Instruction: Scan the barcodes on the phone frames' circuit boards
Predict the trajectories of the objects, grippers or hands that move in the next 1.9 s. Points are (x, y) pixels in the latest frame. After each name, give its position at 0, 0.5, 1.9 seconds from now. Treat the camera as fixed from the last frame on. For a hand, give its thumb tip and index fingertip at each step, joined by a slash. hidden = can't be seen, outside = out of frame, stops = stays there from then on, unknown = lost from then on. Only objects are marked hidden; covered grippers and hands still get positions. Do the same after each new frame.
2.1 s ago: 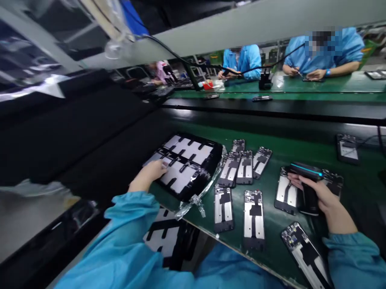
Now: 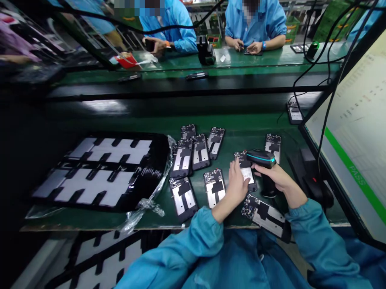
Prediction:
black handheld barcode scanner: (262, 166) (276, 159) (252, 174)
phone frame with circuit board: (245, 171) (243, 114) (243, 110)
white phone battery: (247, 174) (244, 118) (244, 114)
phone frame with circuit board: (182, 157) (182, 157) (240, 152)
left hand: (246, 176)/(238, 158) (237, 103)/(229, 100) (244, 143)/(244, 143)
right hand: (256, 166)/(255, 161) (270, 155)/(266, 153) (247, 186)/(252, 185)

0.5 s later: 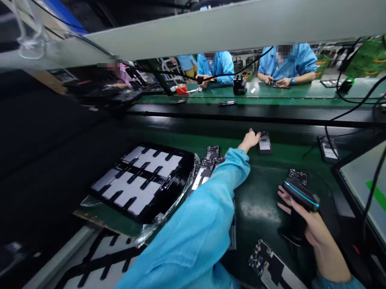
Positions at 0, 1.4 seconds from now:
black handheld barcode scanner: (300, 205) (269, 219)
phone frame with circuit board: (203, 175) (257, 185)
left hand: (260, 132)/(253, 128) (263, 177)/(262, 174)
right hand: (293, 198)/(287, 192) (262, 234)/(267, 234)

